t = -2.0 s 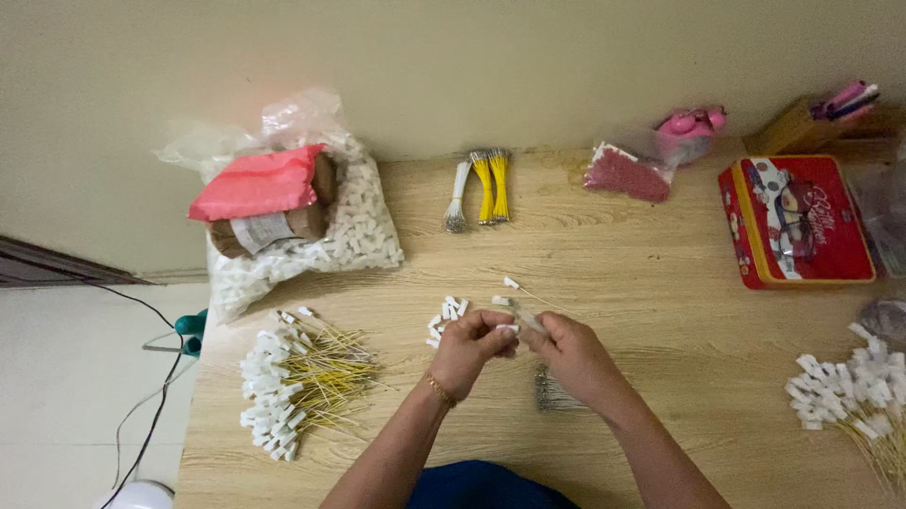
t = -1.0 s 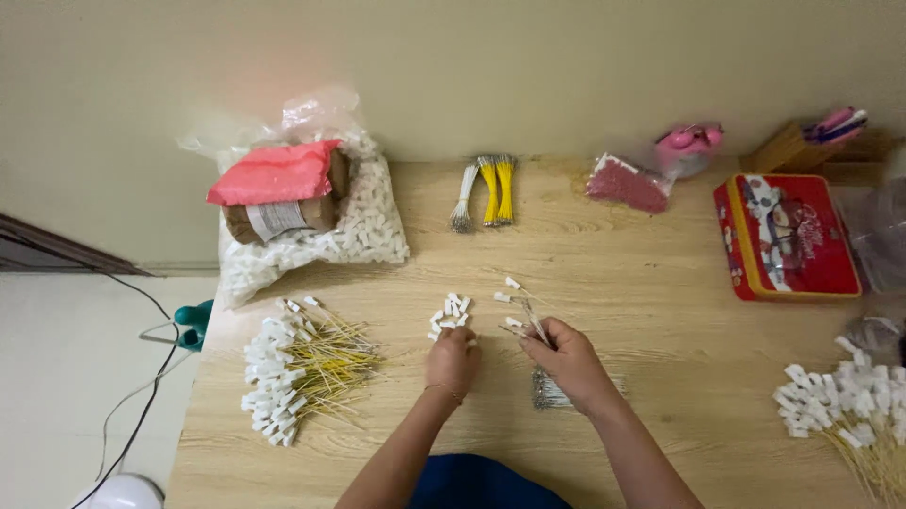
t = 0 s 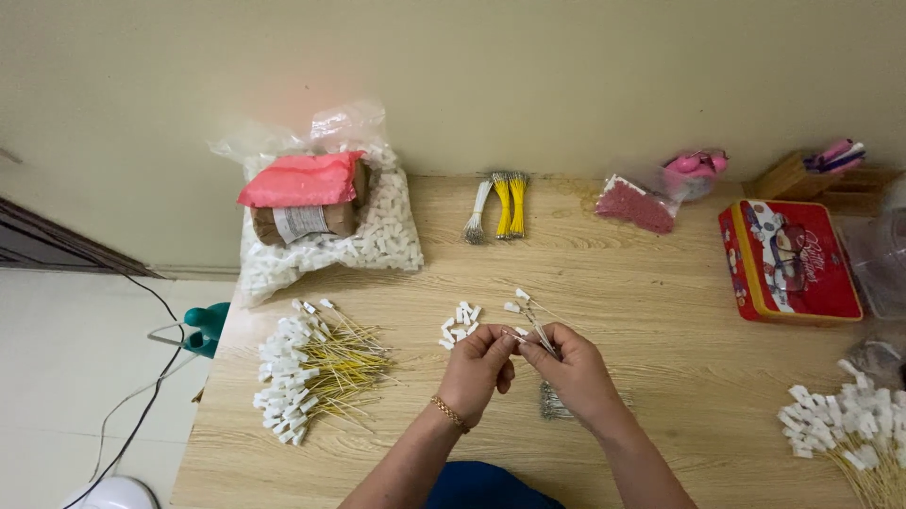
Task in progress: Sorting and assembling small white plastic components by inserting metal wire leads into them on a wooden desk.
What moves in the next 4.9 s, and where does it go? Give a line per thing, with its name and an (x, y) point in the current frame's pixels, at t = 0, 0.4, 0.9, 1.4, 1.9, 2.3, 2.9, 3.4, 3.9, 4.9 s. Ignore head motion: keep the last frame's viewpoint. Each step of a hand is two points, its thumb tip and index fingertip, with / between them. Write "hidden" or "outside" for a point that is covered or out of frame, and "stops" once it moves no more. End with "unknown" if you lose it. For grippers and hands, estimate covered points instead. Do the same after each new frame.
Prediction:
bunch of white wire leads with metal tips: (544, 338) (534, 340) (552, 329) (555, 330) (543, 341) (543, 338) (528, 343) (533, 329) (550, 295) (546, 309)
small white plastic connector: (515, 338) (507, 329) (504, 334) (501, 326) (507, 330) (508, 332) (509, 337) (512, 334) (519, 331) (519, 331)
left hand: (511, 338)/(517, 343) (509, 329)/(516, 344) (494, 325)/(509, 313) (489, 322)/(499, 311) (490, 318)/(500, 321) (491, 323)/(501, 326) (495, 329)/(505, 333) (494, 321)/(479, 313) (478, 312)/(472, 306) (509, 311)/(512, 317)
right hand: (526, 348)/(525, 346) (523, 342)/(531, 343) (530, 334)/(528, 335) (532, 339)/(536, 337) (527, 347)/(538, 334) (524, 347)/(527, 341) (524, 354)/(529, 339) (532, 337)/(537, 348) (546, 304)/(544, 309) (530, 314)/(525, 320)

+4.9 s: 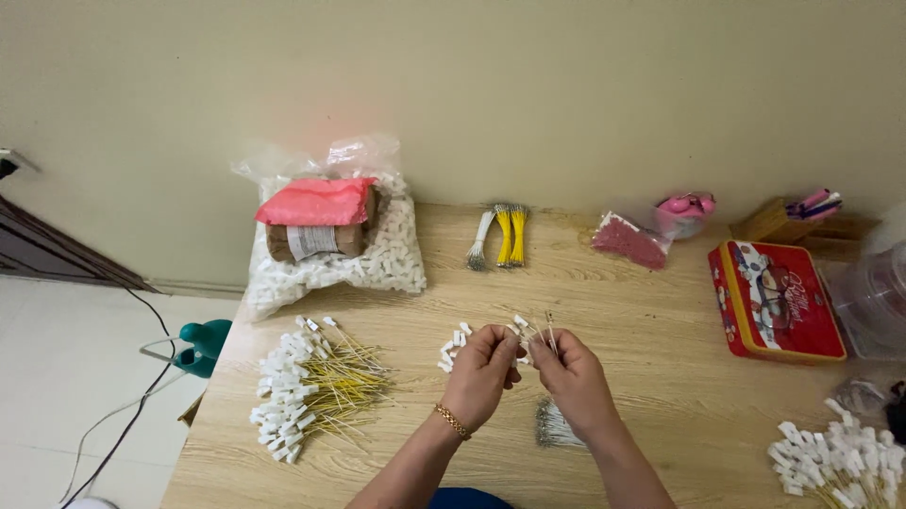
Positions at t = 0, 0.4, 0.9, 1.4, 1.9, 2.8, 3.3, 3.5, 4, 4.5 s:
bunch of white wire leads with metal tips: (549, 339) (562, 350) (554, 354) (547, 357) (545, 349) (550, 358) (561, 337) (556, 342) (550, 349) (555, 342)
small white plastic connector: (512, 331) (517, 350) (511, 347) (510, 344) (515, 345) (522, 358) hidden hidden hidden hidden
left hand: (514, 340)/(517, 346) (507, 343)/(516, 339) (502, 341)/(510, 331) (496, 339)/(501, 328) (501, 344)/(503, 332) (524, 355)/(521, 352) (463, 334)/(453, 329) (463, 331)/(462, 323) (523, 343)/(525, 343) (518, 339)/(521, 343)
right hand: (535, 344)/(529, 350) (540, 355)/(538, 360) (534, 361)/(534, 364) (532, 363)/(533, 367) (536, 359)/(539, 362) (550, 367)/(546, 370) (553, 344)/(551, 334) (547, 350)/(546, 354) (534, 356)/(536, 359) (541, 346)/(538, 346)

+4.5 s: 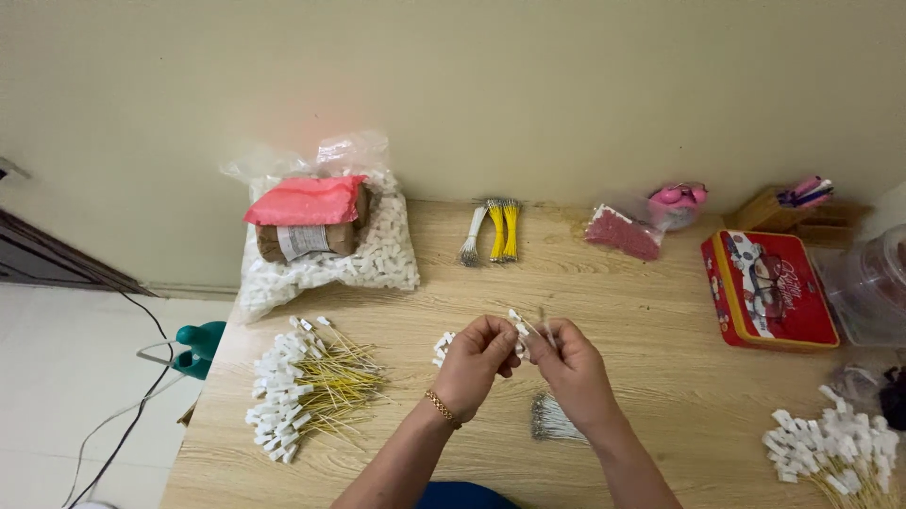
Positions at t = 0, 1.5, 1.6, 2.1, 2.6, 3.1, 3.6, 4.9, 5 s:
bunch of white wire leads with metal tips: (548, 335) (535, 344) (535, 348) (538, 343) (544, 332) (550, 337) (541, 352) stops
left hand: (511, 334)/(514, 338) (493, 325)/(500, 334) (496, 329)/(504, 337) (447, 332)/(442, 322) (469, 364)/(458, 357) (481, 342)/(482, 343) (520, 341)/(521, 340) (500, 345)/(511, 336) (500, 346)/(510, 339)
right hand: (533, 339)/(531, 339) (526, 355)/(528, 345) (526, 355)/(531, 347) (536, 349)/(537, 347) (541, 341)/(538, 331) (538, 348)/(532, 338) (527, 357)/(531, 360) (538, 364)/(537, 349) (537, 364)/(539, 350)

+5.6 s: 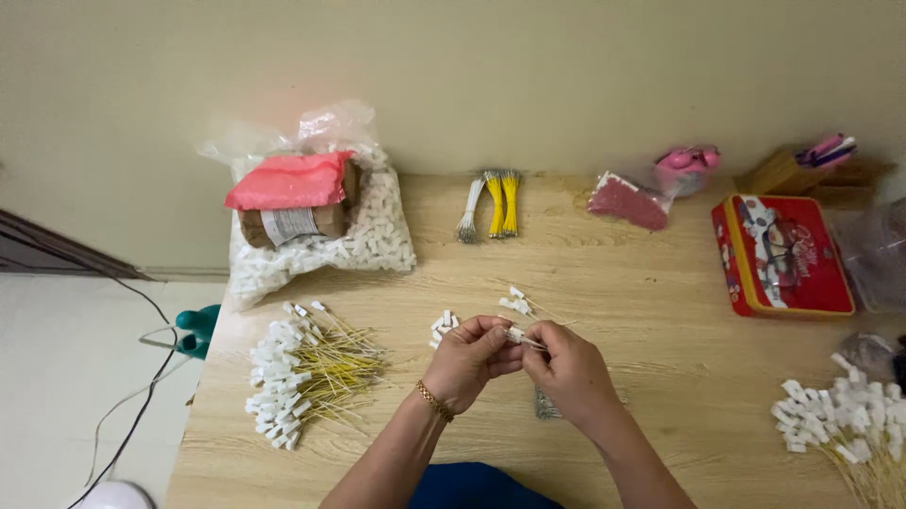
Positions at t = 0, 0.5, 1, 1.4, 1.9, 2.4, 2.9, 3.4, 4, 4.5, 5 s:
bunch of white wire leads with metal tips: (534, 342) (547, 320) (536, 325) (542, 323) (536, 333) (530, 327) (533, 323) (530, 326) (539, 333) (537, 339) (526, 337)
small white plastic connector: hidden hidden hidden (477, 320) (512, 326) (509, 327) (509, 325) (508, 326) (498, 325) (503, 327) (504, 333)
left hand: (498, 327)/(506, 326) (444, 335)/(443, 326) (462, 336)/(457, 324) (480, 328)/(483, 314) (505, 330)/(510, 326) (502, 328)/(507, 326) (503, 326)/(507, 329) (500, 330)/(503, 323) (486, 329)/(483, 309) (495, 331)/(497, 312) (491, 334)/(495, 324)
right hand: (525, 350)/(531, 341) (546, 321)/(545, 316) (524, 330)/(525, 332) (527, 331)/(526, 332) (525, 338)/(524, 334) (526, 331)/(522, 337) (528, 326)/(525, 334) (519, 334)/(515, 333) (522, 339)/(519, 339) (520, 338)/(520, 339) (512, 341)/(520, 343)

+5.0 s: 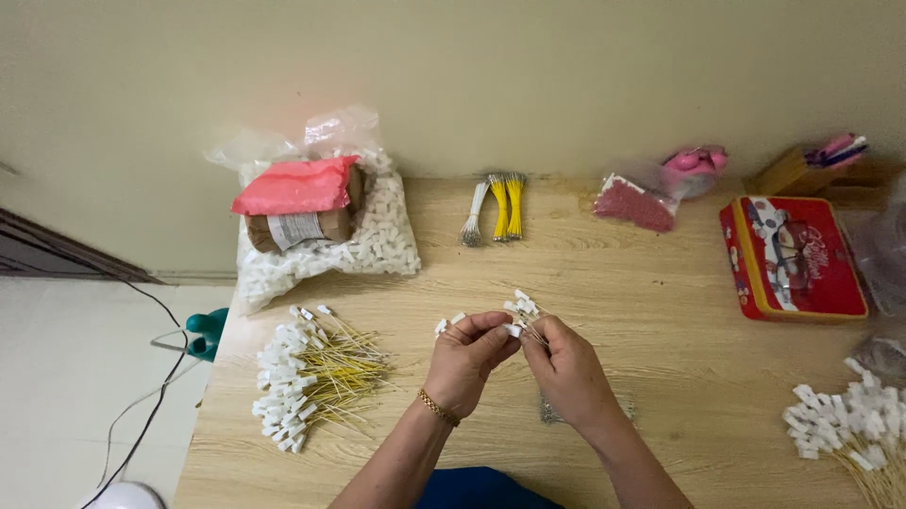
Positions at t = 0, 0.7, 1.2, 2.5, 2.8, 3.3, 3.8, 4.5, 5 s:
small white plastic connector: hidden hidden hidden hidden hidden (482, 314) (500, 335) (503, 336) (509, 338)
left hand: (501, 331)/(505, 320) (496, 346)/(498, 338) (500, 343)/(503, 336) (420, 322)/(418, 312) (456, 329)/(449, 315) (483, 321)/(487, 310) (483, 323)/(505, 330) (482, 320)/(503, 329) (492, 325)/(508, 330)
right hand: (523, 337)/(530, 339) (520, 349)/(525, 358) (524, 351)/(525, 359) (522, 330)/(525, 329) (530, 320)/(532, 317) (530, 329)/(525, 328) (530, 343)/(526, 338) stops

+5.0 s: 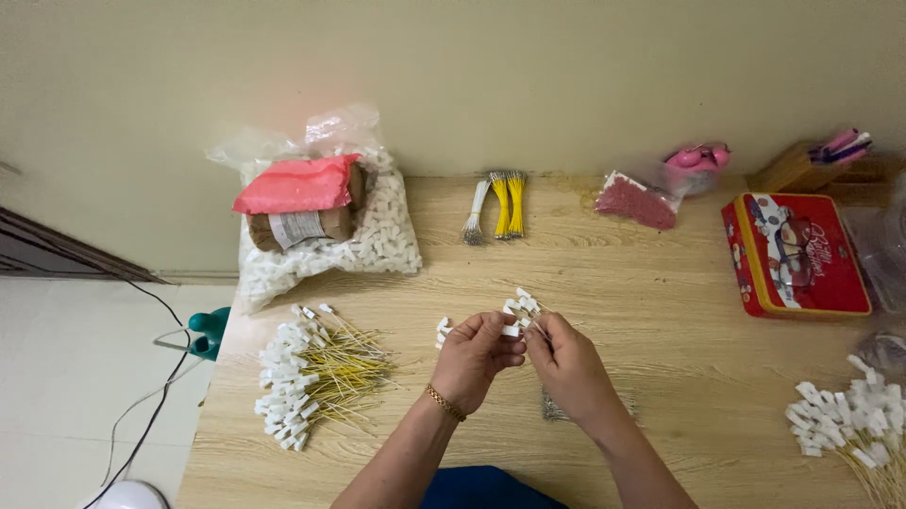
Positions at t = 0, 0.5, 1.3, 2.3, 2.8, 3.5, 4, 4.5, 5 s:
bunch of white wire leads with metal tips: (539, 332) (530, 332) (529, 334) (531, 339) (530, 340) (522, 351) (533, 330) (531, 330) (534, 338)
small white plastic connector: hidden hidden (443, 326) (505, 326) (507, 330) (503, 348) hidden hidden hidden
small white plastic connector: hidden hidden hidden hidden hidden hidden hidden (490, 306) (505, 321)
left hand: (494, 317)/(511, 322) (452, 317)/(453, 314) (447, 330)/(441, 322) (489, 318)/(497, 310) (491, 322)/(496, 319) (487, 340)/(486, 336) (459, 357)/(458, 346) (490, 314)/(490, 293) (488, 312)/(494, 310)
right hand: (527, 333)/(528, 333) (525, 337)/(524, 335) (526, 341)/(525, 341) (524, 348)/(528, 343) (518, 346)/(523, 337) (512, 354)/(518, 358) (538, 337)/(531, 323) (521, 334)/(518, 328) (529, 340)/(534, 335)

